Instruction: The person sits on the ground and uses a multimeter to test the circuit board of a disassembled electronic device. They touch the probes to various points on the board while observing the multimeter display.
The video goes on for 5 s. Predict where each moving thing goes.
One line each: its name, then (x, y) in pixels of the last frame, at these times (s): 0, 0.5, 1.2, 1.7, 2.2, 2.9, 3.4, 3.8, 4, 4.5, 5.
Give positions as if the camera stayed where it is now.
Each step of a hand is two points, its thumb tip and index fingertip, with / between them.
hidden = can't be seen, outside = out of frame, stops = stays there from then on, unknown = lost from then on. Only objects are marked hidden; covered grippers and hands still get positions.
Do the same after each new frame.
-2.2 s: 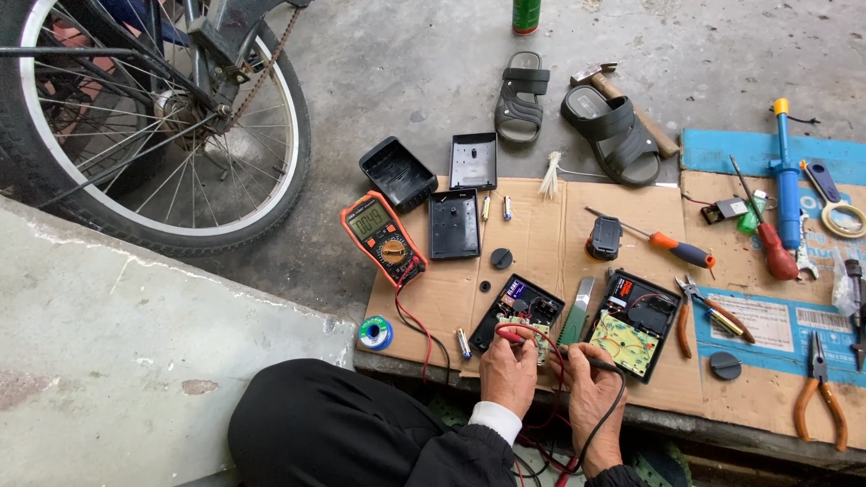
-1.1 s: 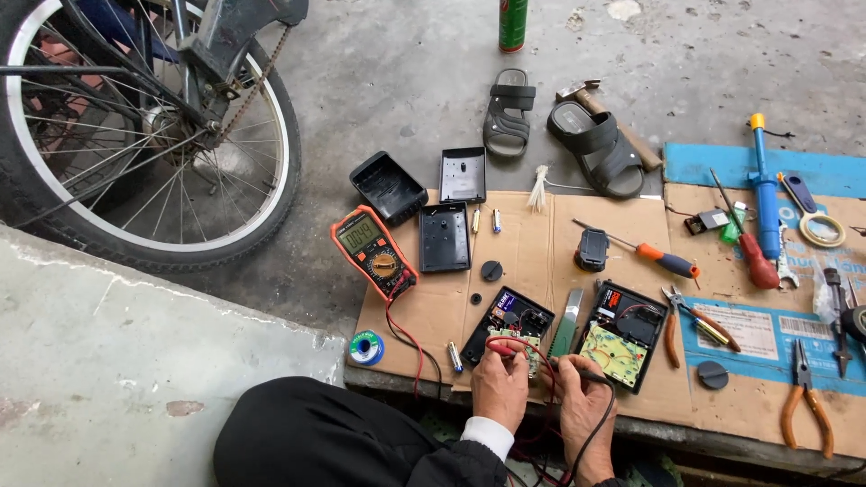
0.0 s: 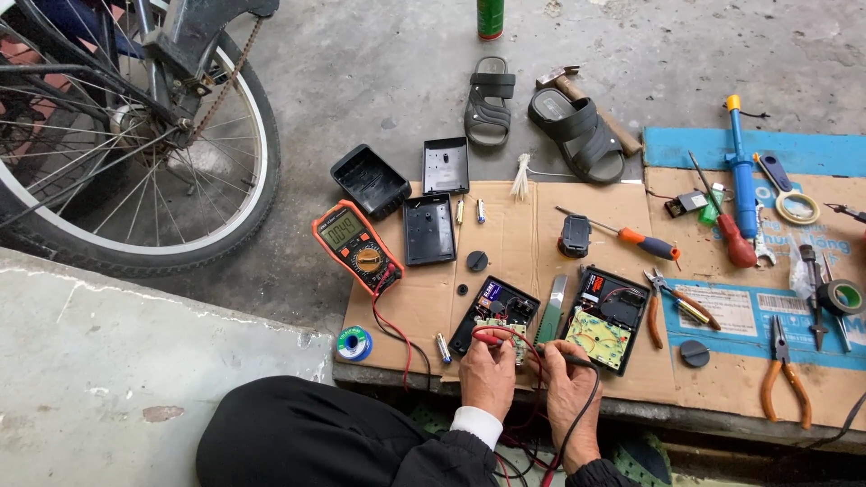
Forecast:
red multimeter probe: (489, 338) (485, 337) (482, 340) (482, 338) (483, 339) (578, 340) (586, 340) (585, 340) (586, 339) (581, 340) (574, 339)
black multimeter probe: (566, 356) (564, 358) (574, 359) (574, 359) (573, 359) (684, 380) (683, 378) (679, 378) (679, 377) (666, 379) (661, 380)
left hand: (505, 344)/(503, 347) (501, 343)/(494, 337) (506, 345)/(496, 353) (507, 342)/(498, 350) (506, 344)/(496, 354) (607, 343)/(605, 340) (614, 343)/(610, 340) (609, 345)/(609, 342) (606, 347)/(608, 342) (593, 347)/(595, 343) (587, 345)/(586, 341)
right hand: (551, 344)/(543, 350) (548, 347)/(540, 351) (556, 347)/(550, 351) (555, 346)/(552, 350) (555, 346)/(550, 349) (659, 361)/(658, 365) (661, 360)/(661, 364) (656, 359)/(657, 363) (656, 359)/(657, 364) (642, 360)/(647, 363) (639, 359)/(642, 364)

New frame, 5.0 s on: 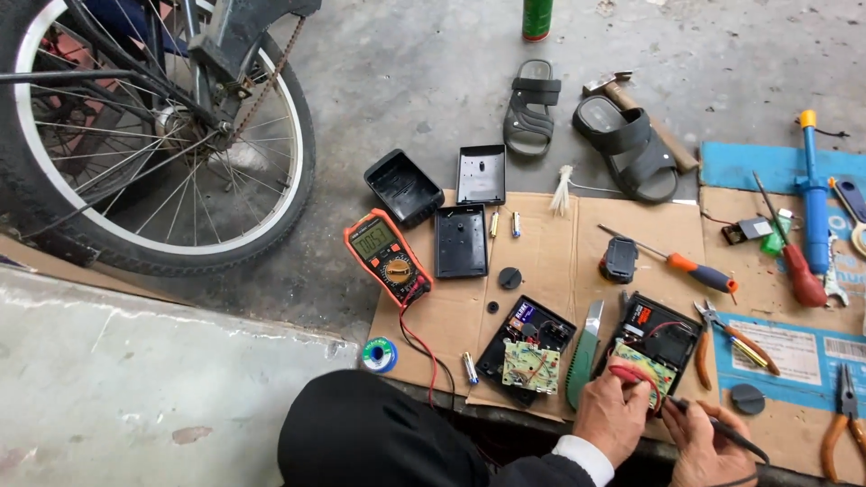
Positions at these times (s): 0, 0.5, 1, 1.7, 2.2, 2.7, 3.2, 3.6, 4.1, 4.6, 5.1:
black multimeter probe: (723, 429) (709, 427) (699, 426) (723, 427) (742, 442) (749, 454) (739, 448) stops
left hand: (640, 383)/(638, 377) (642, 376)/(645, 368) (647, 383)/(651, 376) (644, 382)/(628, 396) (653, 390)/(640, 393) (648, 390)/(638, 394) (646, 393)/(637, 390) (657, 395)/(648, 395) (653, 392)/(642, 392) stops

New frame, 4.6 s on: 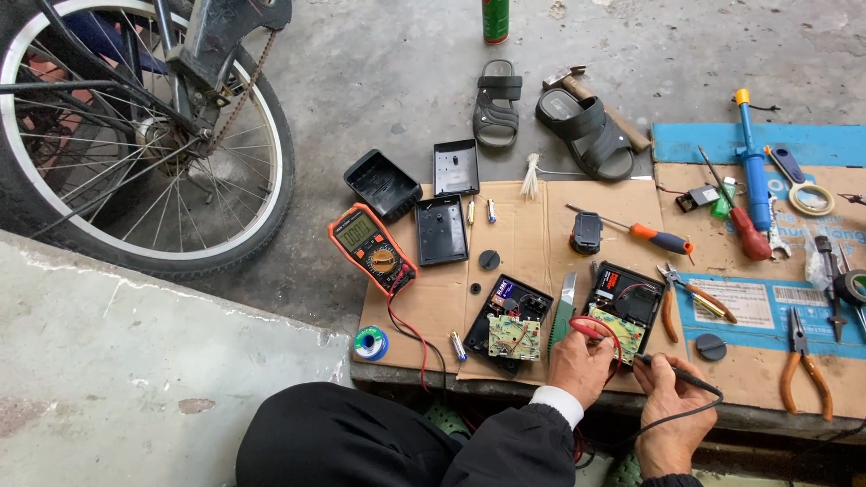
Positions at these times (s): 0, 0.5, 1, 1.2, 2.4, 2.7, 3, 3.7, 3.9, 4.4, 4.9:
red multimeter probe: (589, 329) (588, 329) (587, 329) (586, 330) hidden hidden hidden (559, 307) (575, 314) (574, 327) (578, 329)
black multimeter probe: (685, 375) (686, 376) (685, 375) (684, 375) (553, 358) (563, 352) (565, 354) (701, 384) (699, 387) (677, 379) (673, 376)
left hand: (609, 340)/(597, 344) (609, 340)/(600, 343) (609, 340)/(599, 342) (609, 340)/(600, 344) (373, 265)/(383, 280) (377, 256)/(383, 266) (378, 254)/(386, 264) (550, 311)/(558, 276) (572, 316)/(575, 278) (602, 330)/(594, 324) (602, 331)/(601, 328)
right hand: (659, 356)/(659, 358) (661, 356)/(662, 358) (661, 356)/(661, 358) (661, 356)/(661, 358) (530, 343)/(528, 346) (539, 338)/(538, 341) (543, 340)/(542, 344) (680, 363)/(675, 365) (674, 369)/(673, 367) (651, 360)/(654, 359) (646, 359)/(650, 357)

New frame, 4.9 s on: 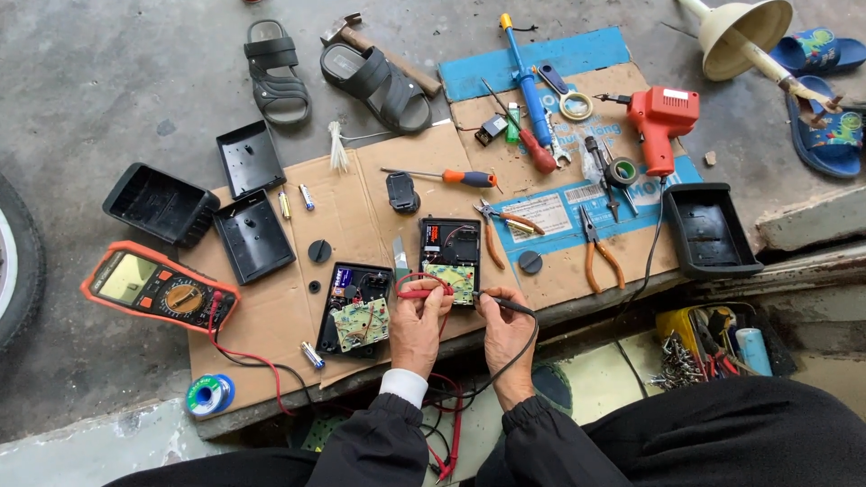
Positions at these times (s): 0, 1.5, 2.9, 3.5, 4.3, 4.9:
left hand: (439, 287)/(439, 283) (434, 292)/(434, 301) (434, 292)/(429, 303) (436, 294)/(430, 306) (435, 294)/(431, 302) (433, 294)/(435, 297)

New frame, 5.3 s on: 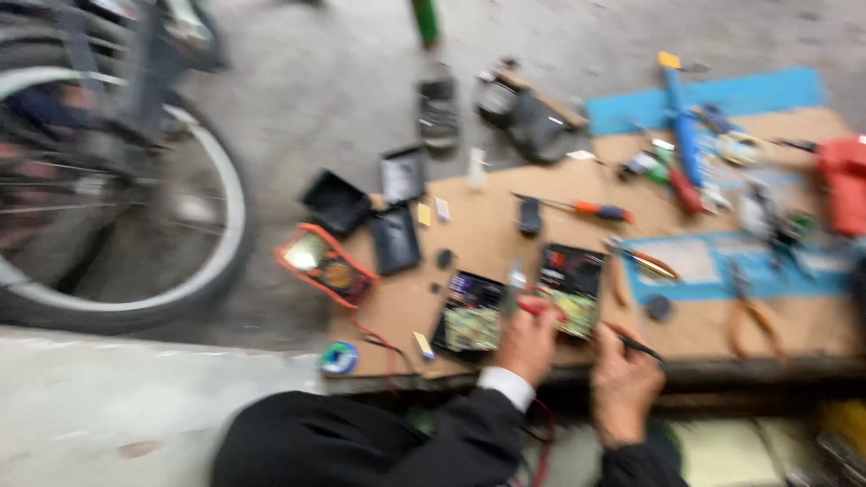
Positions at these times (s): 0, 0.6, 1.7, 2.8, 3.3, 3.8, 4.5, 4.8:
red multimeter probe: (536, 308) (542, 327) (456, 350) stops
black multimeter probe: (633, 345) (644, 344) (536, 346) stops
left hand: (553, 312)/(561, 320) (558, 327)/(558, 333) (467, 344)/(470, 342) stops
right hand: (603, 327)/(599, 326) (616, 323)/(611, 325) (510, 338)/(507, 339) stops

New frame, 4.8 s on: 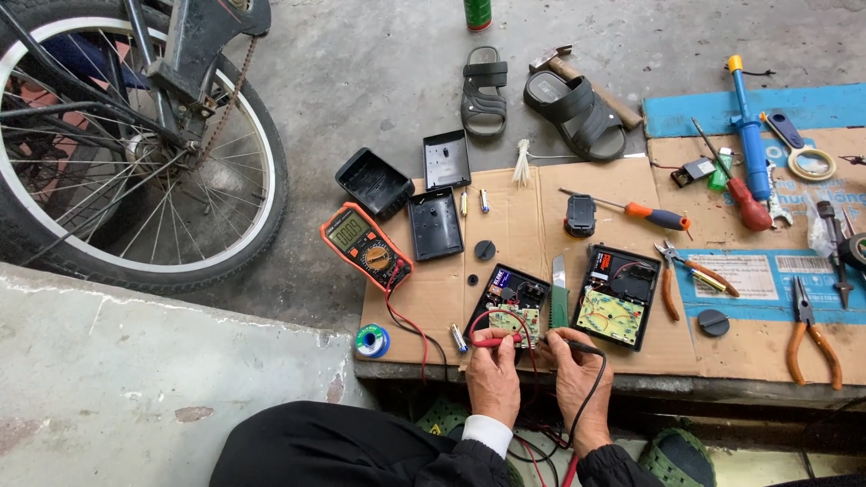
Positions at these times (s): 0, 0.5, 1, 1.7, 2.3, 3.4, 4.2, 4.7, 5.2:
red multimeter probe: (495, 341) (492, 342) (488, 342) (490, 343) (495, 343) (494, 341) (498, 343) (498, 342) (525, 334)
black multimeter probe: (578, 348) (578, 347) (583, 344) (579, 347) (577, 345) (574, 347) (577, 349) (579, 348) (639, 359)
left hand: (505, 338)/(509, 337) (505, 341)/(506, 340) (503, 339)/(501, 338) (506, 334)/(503, 332) (510, 335)/(507, 333) (509, 339)/(507, 338) (508, 339)/(509, 339) (508, 339)/(509, 338) (540, 329)/(544, 323)
right hand: (553, 334)/(547, 336) (553, 336)/(548, 335) (555, 331)/(550, 331) (552, 336)/(550, 337) (552, 337)/(551, 335) (551, 338)/(548, 340) (554, 337)/(547, 340) (555, 337)/(549, 339) (611, 341)/(603, 342)

